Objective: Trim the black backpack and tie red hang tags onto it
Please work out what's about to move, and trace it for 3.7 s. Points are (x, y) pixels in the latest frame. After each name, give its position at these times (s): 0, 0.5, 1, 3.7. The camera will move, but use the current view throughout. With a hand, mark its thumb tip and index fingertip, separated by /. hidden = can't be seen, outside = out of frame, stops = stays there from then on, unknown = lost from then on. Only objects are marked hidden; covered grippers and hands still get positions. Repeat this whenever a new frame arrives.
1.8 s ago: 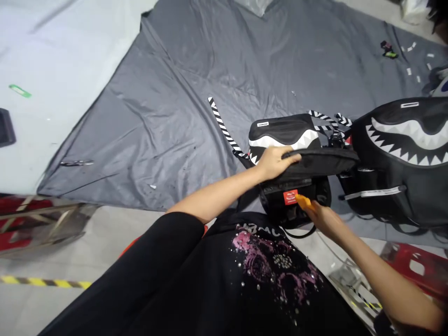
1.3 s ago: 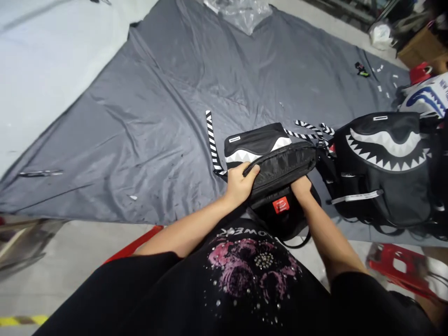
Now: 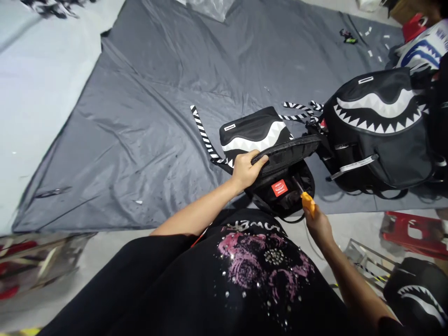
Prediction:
black shark-mouth backpack: (267, 161) (267, 160) (265, 155) (274, 147)
orange trimming tool: (308, 203) (293, 197) (266, 191) hidden
left hand: (268, 156)/(259, 166) (268, 158)/(257, 167) (268, 155)/(257, 165) (266, 142)/(259, 139)
right hand: (303, 206)/(306, 206) (291, 203)/(296, 201) (274, 193)/(280, 190) unknown

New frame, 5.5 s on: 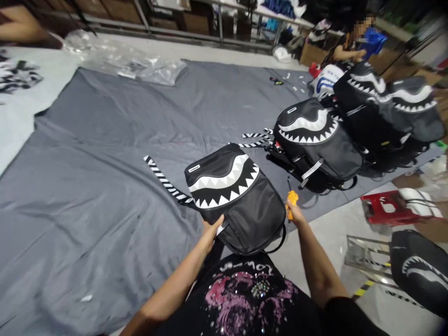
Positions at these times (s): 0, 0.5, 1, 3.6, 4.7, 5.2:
black shark-mouth backpack: (237, 198) (228, 177) (316, 110) (317, 124) stops
orange trimming tool: hidden (308, 195) (389, 232) hidden hidden hidden
red hang tag bunch with string: hidden hidden hidden hidden (430, 134) (421, 121)
left hand: (223, 215)/(211, 213) (215, 199)/(214, 192) (313, 170)/(294, 150) (358, 222)/(354, 219) (394, 157)/(389, 158) (381, 144)/(378, 144)

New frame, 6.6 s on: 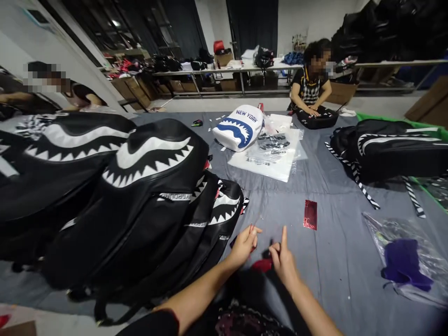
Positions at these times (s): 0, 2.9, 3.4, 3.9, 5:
red hang tag bunch with string: (251, 233) outside (35, 296) (64, 303) outside
single dark red tag card: (310, 215) (310, 215) (310, 215) (201, 270) (127, 309)
left hand: (256, 229)/(261, 234) outside outside/(26, 253) (71, 267)/(97, 259) (87, 300)/(109, 276)

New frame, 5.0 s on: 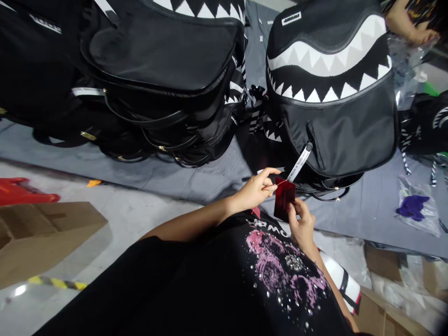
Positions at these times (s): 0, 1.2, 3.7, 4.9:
red hang tag bunch with string: (257, 209) (296, 257) (369, 222) (317, 227)
red hang tag bunch with string: hidden hidden (351, 252) (333, 256)
single dark red tag card: (284, 200) (321, 212) (377, 200) hidden
left hand: (276, 188)/(282, 175) (323, 220)/(315, 213) (376, 201)/(369, 204) (321, 226)/(322, 226)
right hand: (292, 207)/(290, 200) (297, 235)/(302, 220) unknown

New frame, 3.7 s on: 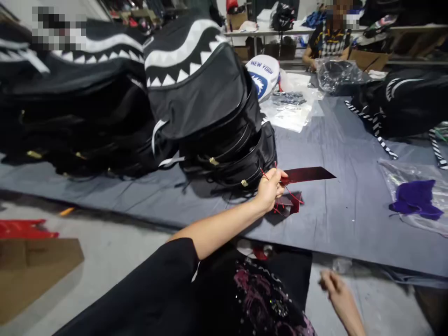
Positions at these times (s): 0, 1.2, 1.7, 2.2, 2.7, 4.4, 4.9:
red hang tag bunch with string: (287, 203) (223, 223) (218, 239) (201, 233) (195, 241) hidden (198, 236)
red hang tag bunch with string: (256, 252) (255, 269) (252, 273) (267, 234) (241, 254) (276, 232) (270, 232)
left hand: (282, 168)/(283, 178) (222, 218)/(230, 220) (208, 222)/(218, 223) (194, 210)/(197, 205) (201, 208)/(206, 206) unknown

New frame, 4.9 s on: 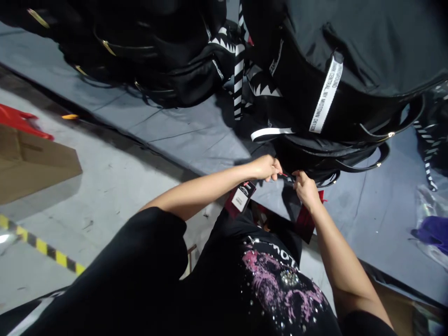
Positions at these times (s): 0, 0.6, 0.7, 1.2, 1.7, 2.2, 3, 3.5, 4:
red hang tag bunch with string: (240, 198) (256, 195) (259, 197) (262, 203) (259, 196) (281, 196) (279, 195) stops
red hang tag bunch with string: (307, 219) (364, 237) (440, 235) (338, 177) stops
left hand: (279, 173)/(283, 175) (286, 171)/(289, 173) (288, 171)/(291, 174) (288, 173)/(291, 174) (289, 173)/(290, 175) (284, 183)/(286, 171) (287, 168)/(287, 167) (288, 174)/(292, 175) (293, 177)/(295, 177)
right hand: (298, 178)/(293, 175) (371, 197)/(365, 190) (380, 190)/(376, 181) (307, 190)/(309, 182) (296, 180)/(294, 177) (303, 175)/(299, 174) (294, 173)/(287, 170) (294, 175)/(294, 175) (298, 177)/(295, 179)

